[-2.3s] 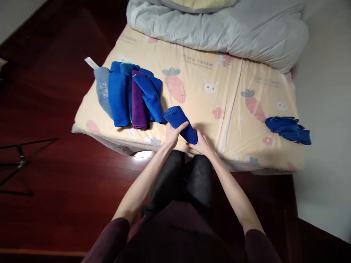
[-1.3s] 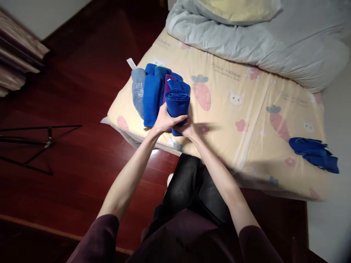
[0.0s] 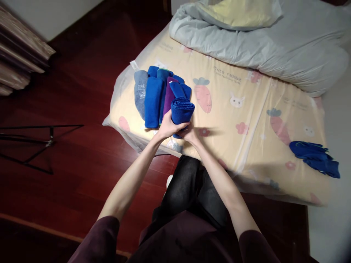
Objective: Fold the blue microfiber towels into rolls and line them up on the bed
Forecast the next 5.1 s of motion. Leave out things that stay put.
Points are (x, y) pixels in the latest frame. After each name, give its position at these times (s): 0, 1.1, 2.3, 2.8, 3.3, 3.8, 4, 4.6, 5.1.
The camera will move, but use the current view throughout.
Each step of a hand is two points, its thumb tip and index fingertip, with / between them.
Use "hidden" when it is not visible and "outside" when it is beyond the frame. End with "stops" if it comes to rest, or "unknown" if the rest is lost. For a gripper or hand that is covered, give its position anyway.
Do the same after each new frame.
blue towel with green trim: (311, 155) (311, 155) (309, 151) (249, 159) (233, 237) (218, 236) (211, 239) (188, 241) (187, 259)
left hand: (189, 123)/(183, 113) (198, 192)/(200, 194) unknown
right hand: (171, 130)/(177, 121) (294, 186)/(295, 182) (286, 152)/(281, 146) (239, 178)/(232, 173) (231, 242)/(226, 244) (208, 257)/(208, 256) (216, 239)/(212, 240) (199, 210)/(195, 201) (223, 205)/(226, 198)

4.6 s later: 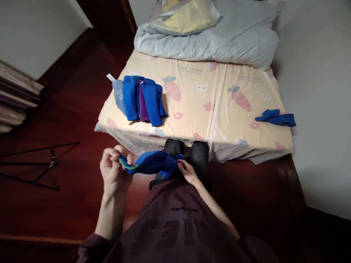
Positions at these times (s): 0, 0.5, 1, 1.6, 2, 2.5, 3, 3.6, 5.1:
blue towel with green trim: (155, 163) (148, 161) (174, 167) (175, 165) (166, 158) (147, 139) (204, 130) (227, 117) (210, 112)
left hand: (115, 158)/(115, 159) (76, 170)/(78, 169) (163, 160)/(167, 150) (172, 167)/(163, 163) (159, 149)/(146, 154) (120, 101)/(100, 105) (133, 84)/(139, 86) (159, 75)/(152, 81) (169, 125)/(173, 126)
right hand: (177, 165)/(175, 162) (188, 151)/(192, 149) (181, 169)/(192, 167) (192, 162)/(195, 160) (181, 166)/(189, 168) (195, 166)/(195, 166) (278, 126)/(276, 131) (316, 134)/(330, 135) (248, 138)/(245, 136)

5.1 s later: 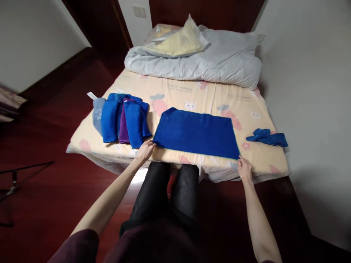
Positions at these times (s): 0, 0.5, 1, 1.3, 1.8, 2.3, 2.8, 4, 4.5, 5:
left hand: (151, 148)/(156, 148) (170, 145)/(172, 142) (177, 145)/(179, 138) (177, 145)/(179, 138) (163, 113)/(162, 109) (170, 109)/(170, 106) (176, 122)/(174, 116) (175, 132)/(174, 125) (161, 160)/(159, 151) (153, 188)/(151, 177)
right hand: (239, 162)/(236, 158) (220, 158)/(219, 151) (214, 147)/(217, 141) (226, 148)/(230, 144) (225, 148)/(230, 142) (225, 148)/(229, 142) (218, 136)/(221, 130) (213, 137)/(215, 131) (229, 161)/(236, 157) (184, 195)/(184, 190)

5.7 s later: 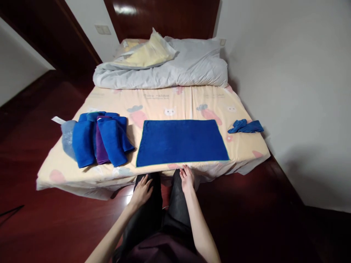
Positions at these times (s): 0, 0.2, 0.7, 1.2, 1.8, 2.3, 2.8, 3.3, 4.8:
blue towel with green trim: (182, 142) (182, 142) (183, 142) (183, 141) (185, 141) (199, 131) (194, 116) (178, 145) (172, 139)
left hand: (153, 186)/(153, 178) (168, 156)/(171, 155) (182, 124)/(183, 123) (186, 120)/(184, 118) (184, 111)/(183, 110) (178, 77)/(172, 76) (121, 43)/(113, 39) (72, 98)/(83, 99) (147, 157)/(147, 153)
right hand: (187, 166)/(186, 165) (187, 165)/(187, 164) (186, 161)/(184, 161) (185, 161)/(183, 160) (189, 168)/(186, 169) (235, 156)/(230, 163) (293, 106)/(300, 101) (273, 149)/(274, 138) (196, 155)/(201, 155)

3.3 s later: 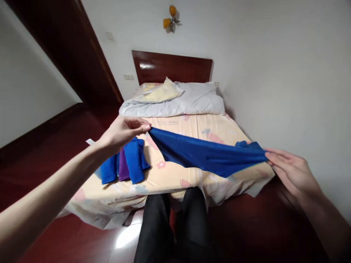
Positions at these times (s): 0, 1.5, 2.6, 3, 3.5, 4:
blue towel with green trim: (203, 153) (184, 157) (184, 166) stops
left hand: (154, 126)/(149, 125) (162, 173)/(161, 169) (165, 161)/(162, 159) (164, 150)/(165, 149) (163, 147)/(163, 148) (164, 150)/(163, 150)
right hand: (265, 153)/(265, 148) (206, 170)/(210, 171) (203, 160)/(208, 162) (199, 147)/(201, 147) stops

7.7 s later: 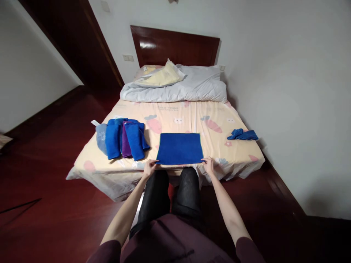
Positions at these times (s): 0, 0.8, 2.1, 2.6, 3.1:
left hand: (157, 164)/(158, 161) (157, 156)/(156, 156) (157, 159)/(156, 160) (156, 160)/(154, 158) (160, 164)/(164, 158)
right hand: (203, 162)/(201, 160) (202, 156)/(202, 156) (201, 156)/(203, 158) (201, 155)/(203, 157) (197, 162)/(195, 158)

